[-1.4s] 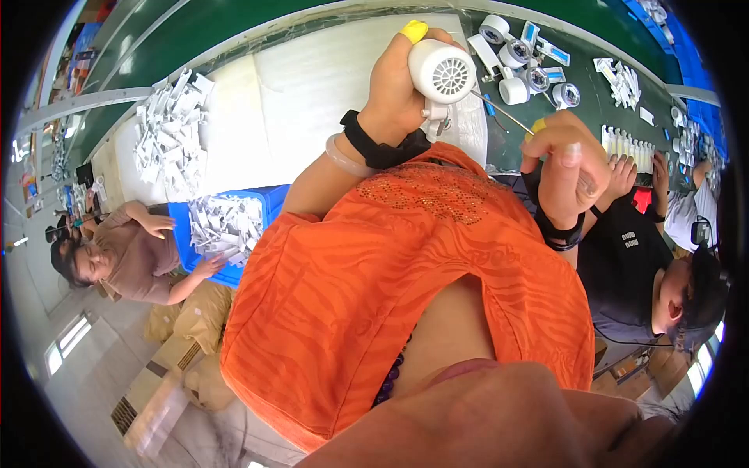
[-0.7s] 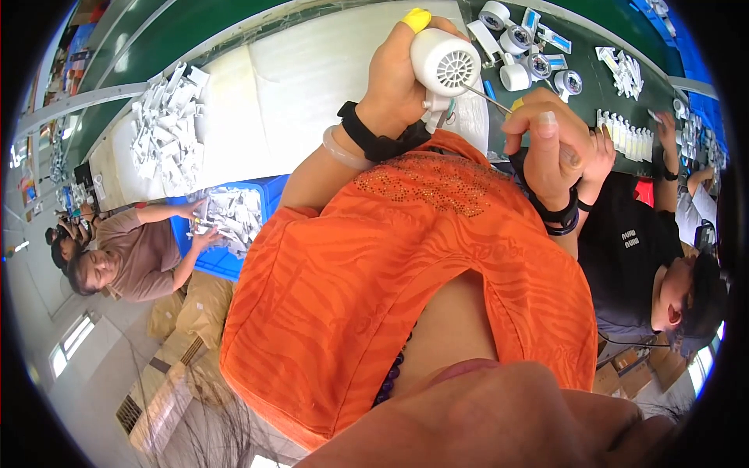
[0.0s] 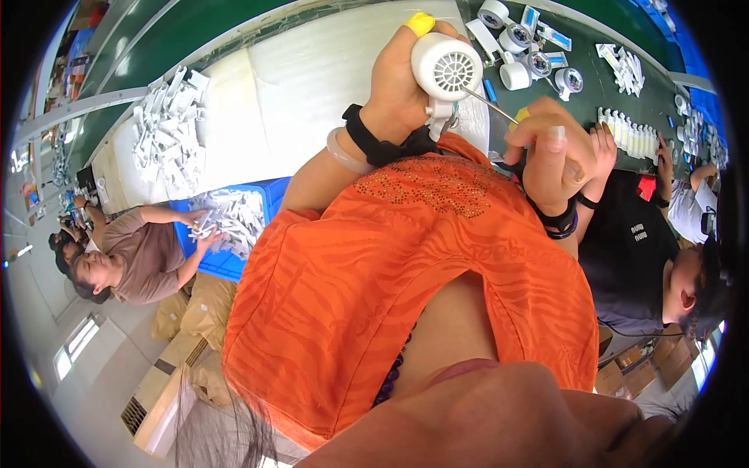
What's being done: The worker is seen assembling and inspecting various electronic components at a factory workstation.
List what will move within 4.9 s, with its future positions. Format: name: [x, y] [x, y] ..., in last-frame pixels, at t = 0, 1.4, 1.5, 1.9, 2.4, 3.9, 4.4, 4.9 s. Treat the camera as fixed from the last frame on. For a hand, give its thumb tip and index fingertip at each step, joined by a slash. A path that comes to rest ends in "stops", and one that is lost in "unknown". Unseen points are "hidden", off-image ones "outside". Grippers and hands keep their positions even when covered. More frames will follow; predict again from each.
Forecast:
thin metal tool: [497, 110] [498, 112] [498, 112] [498, 115] [497, 117] hidden hidden [554, 85]
white mini fan with teal battery: [446, 73] [448, 79] [448, 79] [449, 82] [447, 81] [477, 70] [536, 90] [597, 115]
right hand: [543, 123]/[518, 142] [536, 117]/[518, 141] [538, 116]/[518, 140] [538, 122]/[517, 139] [539, 127]/[515, 143] [481, 73]/[485, 47] [562, 84]/[541, 64] [613, 120]/[602, 99]

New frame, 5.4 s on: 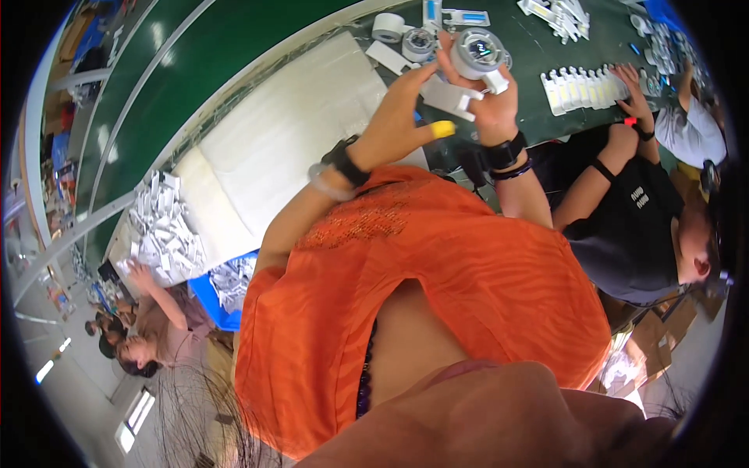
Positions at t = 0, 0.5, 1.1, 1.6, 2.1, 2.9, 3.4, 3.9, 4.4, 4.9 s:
white mini fan with teal battery: [474, 64] [397, 120] [274, 245] [235, 267] [228, 263] [186, 161] [144, 173] stops
white mini fan with blue battery: [392, 60] [392, 60] [392, 60] [392, 60] [392, 60] [392, 60] [392, 60] [382, 76] [399, 73] [374, 102]
left hand: [439, 117]/[432, 71] [411, 109]/[416, 105] [340, 132]/[370, 141] [302, 149]/[324, 150] [288, 144]/[321, 139] [217, 93]/[242, 88] [210, 82]/[219, 76] [123, 150]/[127, 139] [179, 200]/[197, 185] [308, 150]/[312, 133]
right hand: [504, 55]/[472, 35] [466, 119]/[471, 102] [376, 141]/[368, 123] [338, 160]/[336, 158] [366, 152]/[337, 148] [355, 138]/[352, 139] [376, 143]/[377, 147] [411, 77]/[410, 66] [421, 71]/[423, 51] [394, 83]/[404, 61]

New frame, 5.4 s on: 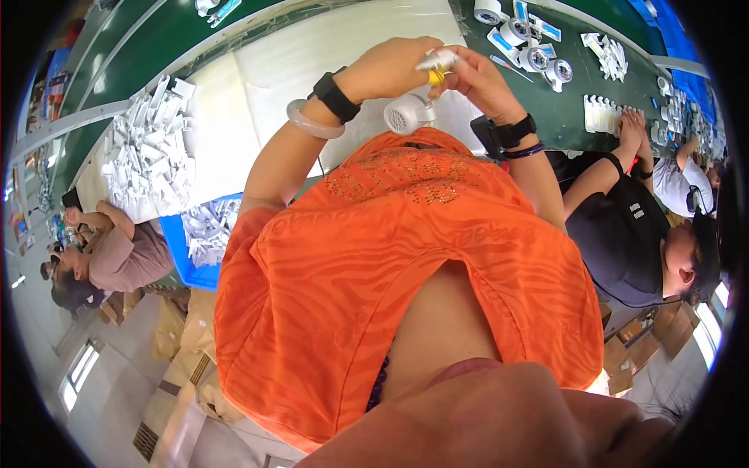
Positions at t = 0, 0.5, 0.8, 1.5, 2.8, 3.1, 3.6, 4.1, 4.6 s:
white mini fan with blue battery: [421, 96] [427, 93] [396, 82] [402, 66] [399, 69] [391, 66] [385, 41] [377, 41] [370, 43]
left hand: [433, 75]/[443, 49] [407, 82]/[417, 58] [411, 68]/[420, 68] [417, 82]/[433, 54] [431, 85]/[436, 69] [428, 85]/[434, 71] [430, 76]/[436, 53] [435, 84]/[436, 46] [434, 86]/[435, 46]
right hand: [453, 64]/[431, 61] [453, 80]/[437, 83] [443, 99]/[437, 88] [443, 78]/[441, 67] [445, 83]/[443, 71] [443, 84]/[441, 72] [440, 77]/[435, 65] stops

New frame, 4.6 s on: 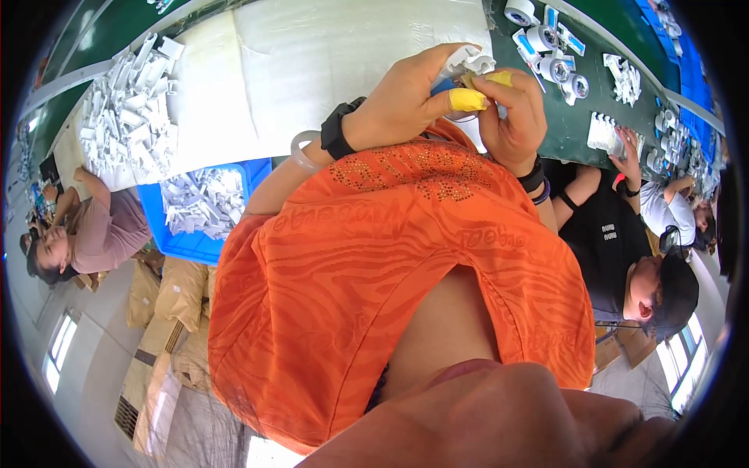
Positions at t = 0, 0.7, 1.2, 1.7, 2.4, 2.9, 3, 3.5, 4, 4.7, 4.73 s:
white mini fan with blue battery: [463, 71] [473, 67] outside outside outside stops
white mini fan with blue battery: [521, 12] [521, 12] [521, 12] [511, 13] [502, 21] [480, 52] [471, 57] [439, 63] [432, 52] [423, 53] [421, 50]
left hand: [470, 94]/[478, 50] [468, 83]/[477, 62] outside outside [457, 48]/[457, 7] [460, 95]/[461, 34] [461, 95]/[468, 45] [447, 54]/[457, 72] [421, 41]/[434, 46] [442, 63]/[441, 47] [440, 60]/[438, 47]
right hand: [476, 88]/[477, 79] [476, 88]/[476, 77] [500, 24]/[508, 10] [516, 26]/[523, 23] [506, 18]/outside [494, 49]/[475, 44] [492, 56]/[473, 56] [443, 80]/[432, 69] [458, 78]/[451, 62] [449, 78]/[449, 55] [449, 79]/[450, 52]

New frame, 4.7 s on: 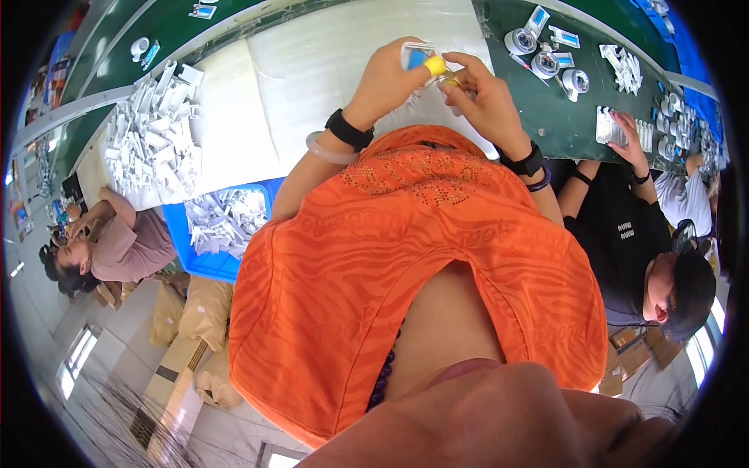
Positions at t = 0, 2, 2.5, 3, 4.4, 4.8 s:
white mini fan with blue battery: [419, 63] [414, 70] [441, 64] [448, 71] [451, 86] [444, 81]
left hand: [435, 70]/[433, 58] [421, 91]/[427, 76] [438, 76]/[451, 64] [445, 89]/[455, 68] [447, 86]/[460, 71] [441, 81]/[453, 75]
right hand: [447, 87]/[445, 62] [448, 91]/[453, 85] [464, 78]/[466, 69] [459, 84]/[463, 75] [460, 96]/[462, 88] [456, 93]/[460, 83]

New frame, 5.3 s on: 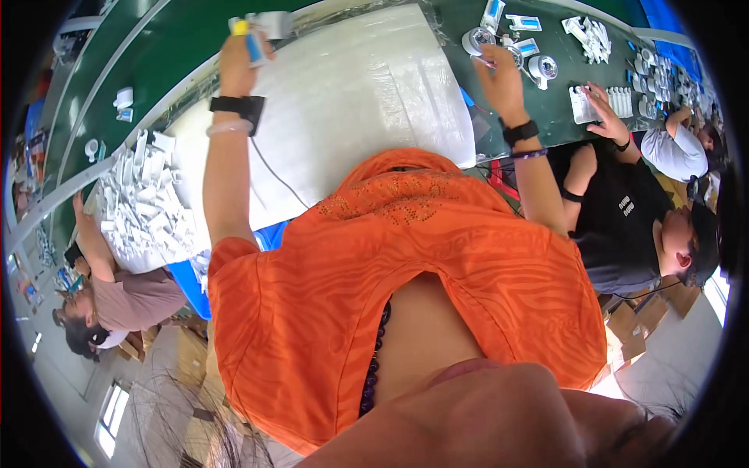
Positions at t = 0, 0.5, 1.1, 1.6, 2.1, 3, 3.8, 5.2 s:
white mini fan with blue battery: [263, 34] [206, 45] stops
white mini fan with blue battery: [481, 37] [471, 39] [452, 45] [433, 88] [385, 118] [405, 112] [406, 113] [194, 46]
left hand: [242, 29]/[258, 27] [249, 71]/[242, 62] [357, 91]/[367, 85] [389, 100]/[369, 67] [384, 116]/[401, 114] [404, 130]/[414, 92] [416, 128]/[419, 105] [200, 44]/[194, 39]
right hand: [476, 61]/[482, 49] [459, 37]/[471, 38] [445, 60]/[456, 58] [438, 76]/[433, 73] [427, 117]/[417, 110] [424, 115]/[425, 108] [427, 114]/[424, 107] [509, 43]/[519, 52]

